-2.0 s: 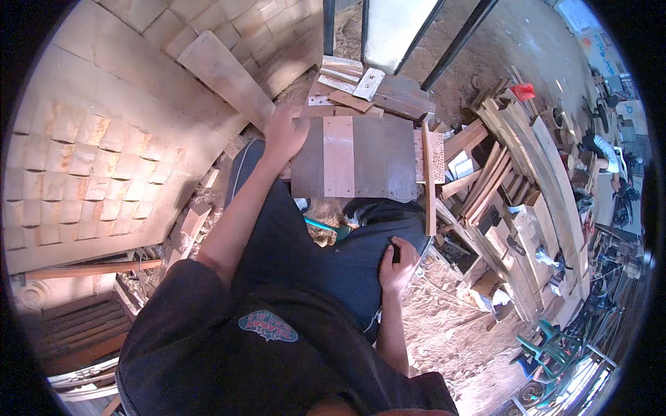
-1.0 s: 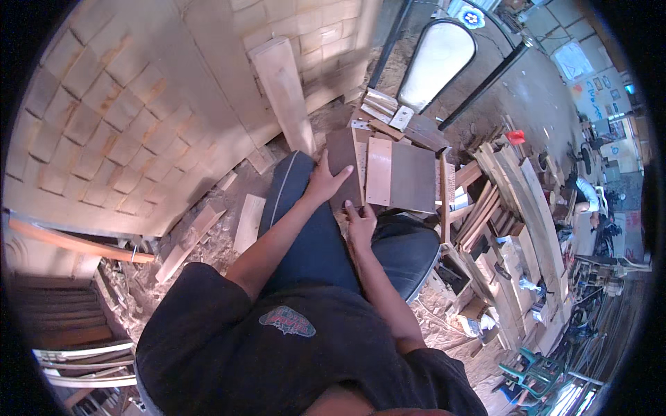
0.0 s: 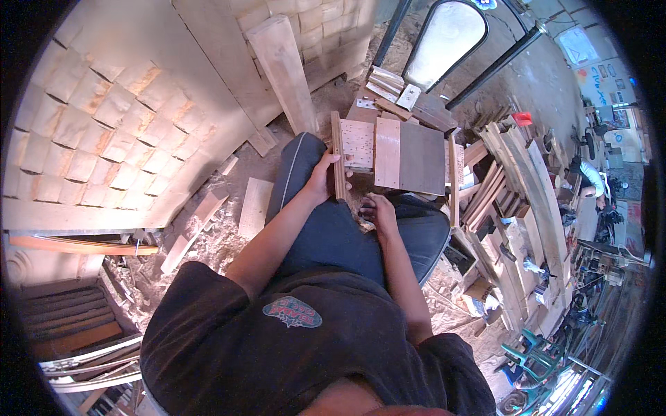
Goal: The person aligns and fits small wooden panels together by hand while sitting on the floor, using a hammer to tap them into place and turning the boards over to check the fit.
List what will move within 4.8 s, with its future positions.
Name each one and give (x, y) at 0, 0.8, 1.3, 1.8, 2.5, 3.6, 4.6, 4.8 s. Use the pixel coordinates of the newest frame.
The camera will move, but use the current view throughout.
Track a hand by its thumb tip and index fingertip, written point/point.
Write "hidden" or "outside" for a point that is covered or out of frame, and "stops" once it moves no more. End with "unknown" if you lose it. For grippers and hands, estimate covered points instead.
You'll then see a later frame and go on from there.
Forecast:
dark brown wooden panel: (338, 156) (344, 154) (345, 159) (341, 158) (346, 159) (350, 161) (379, 187) (380, 186)
light pinkish wooden panel: (387, 153) (379, 155) (401, 170) (371, 165) (376, 163) (379, 162) (438, 193) (441, 194)
left hand: (338, 156)/(344, 146) (346, 155)/(346, 143) (349, 159)/(345, 143) (353, 162)/(340, 143) (360, 168)/(336, 143) (366, 173)/(334, 145) (377, 192)/(351, 150) (377, 190)/(350, 148)
right hand: (371, 192)/(367, 192) (396, 181)/(386, 183) (410, 204)/(400, 211) (372, 200)/(369, 199) (375, 200)/(374, 200) (373, 198)/(374, 195) (425, 267)/(429, 233) (425, 273)/(430, 239)

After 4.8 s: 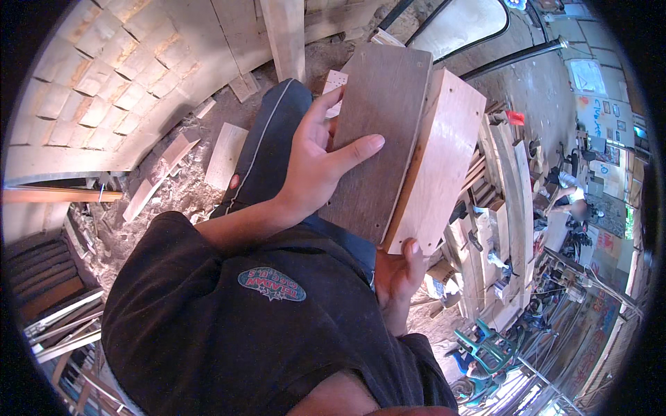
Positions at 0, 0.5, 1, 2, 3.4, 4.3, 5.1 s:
dark brown wooden panel: (377, 137) (373, 130) (372, 129) (372, 127) (374, 142) (378, 153) (362, 165)
light pinkish wooden panel: (439, 161) (437, 162) (432, 162) (435, 161) (446, 180) (475, 200) (444, 182)
left hand: (375, 140)/(349, 92) (372, 136)/(343, 87) (371, 137)/(341, 86) (371, 141)/(332, 81) (381, 151)/(346, 95) (385, 165)/(357, 110) (364, 171)/(358, 131)
right hand: (410, 242)/(415, 208) (404, 246)/(422, 215) (408, 244)/(423, 215) (405, 241)/(424, 215) (404, 236)/(416, 211) (401, 237)/(402, 226) (376, 228)/(386, 223)

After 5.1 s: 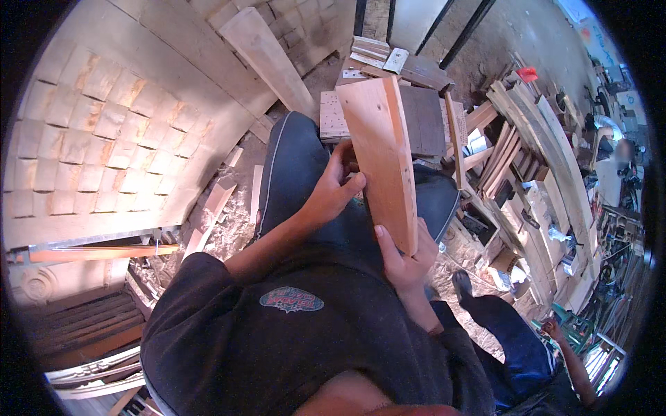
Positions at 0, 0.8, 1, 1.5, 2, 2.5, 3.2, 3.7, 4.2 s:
dark brown wooden panel: (359, 172) (347, 178) (341, 175) (327, 173) (330, 172) (349, 165) (348, 172) (378, 164) (378, 165)
light pinkish wooden panel: (383, 161) (383, 163) (376, 160) (372, 152) (359, 105) stops
left hand: (355, 176)/(350, 141) (327, 144)/(364, 149) (317, 139)/(354, 144) (311, 146)/(342, 160) (323, 149)/(341, 160) (350, 158)/(339, 137) (352, 148)/(346, 138) (386, 173)/(369, 121) (387, 194)/(372, 121)
right hand: (380, 229)/(390, 222) (386, 219)/(383, 212) (384, 213)/(377, 210) (379, 180)/(373, 179) (362, 164)/(354, 170) (351, 195)/(354, 162) (353, 203)/(354, 176) (356, 211)/(376, 168) (357, 211)/(378, 158)

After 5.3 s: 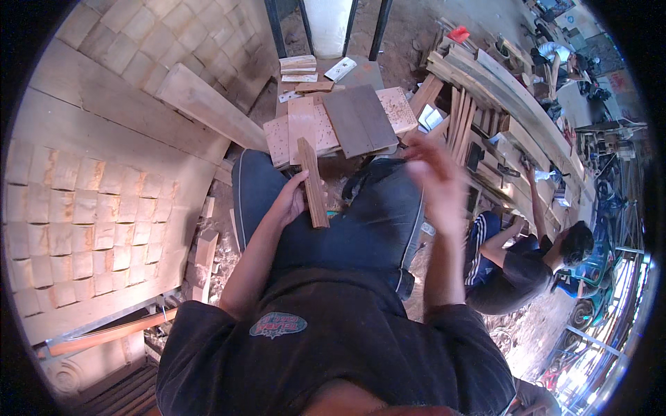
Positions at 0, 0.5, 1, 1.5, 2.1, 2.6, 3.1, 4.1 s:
dark brown wooden panel: (312, 183) (316, 183) (314, 185) (316, 182) (321, 174) (311, 160) (322, 154) (333, 150)
left hand: (306, 171)/(320, 175) (306, 171)/(321, 173) (305, 170)/(323, 175) (316, 172)/(316, 175) (306, 172)/(309, 168) (306, 170)/(300, 163) (317, 176)/(316, 169) (310, 171)/(315, 170)

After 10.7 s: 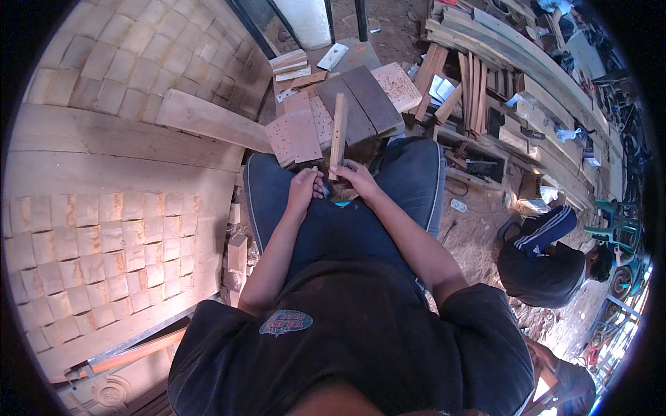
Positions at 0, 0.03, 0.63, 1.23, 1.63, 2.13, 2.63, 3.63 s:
dark brown wooden panel: (338, 136) (339, 136) (338, 137) (336, 131) (340, 131) (320, 138) (279, 140) (285, 132)
left hand: (315, 167)/(320, 176) (315, 168)/(321, 177) (311, 168)/(316, 173) (209, 386)/(150, 364) (207, 401)/(123, 387) (206, 174)/(157, 154) (294, 148)/(273, 138) (299, 144)/(284, 138)
right hand: (332, 167)/(332, 167) (332, 168)/(332, 167) (336, 167)/(331, 167) (346, 157)/(339, 157) (351, 157)/(344, 156) (341, 165)/(328, 163) (332, 154)/(334, 159) (328, 166)/(330, 142)

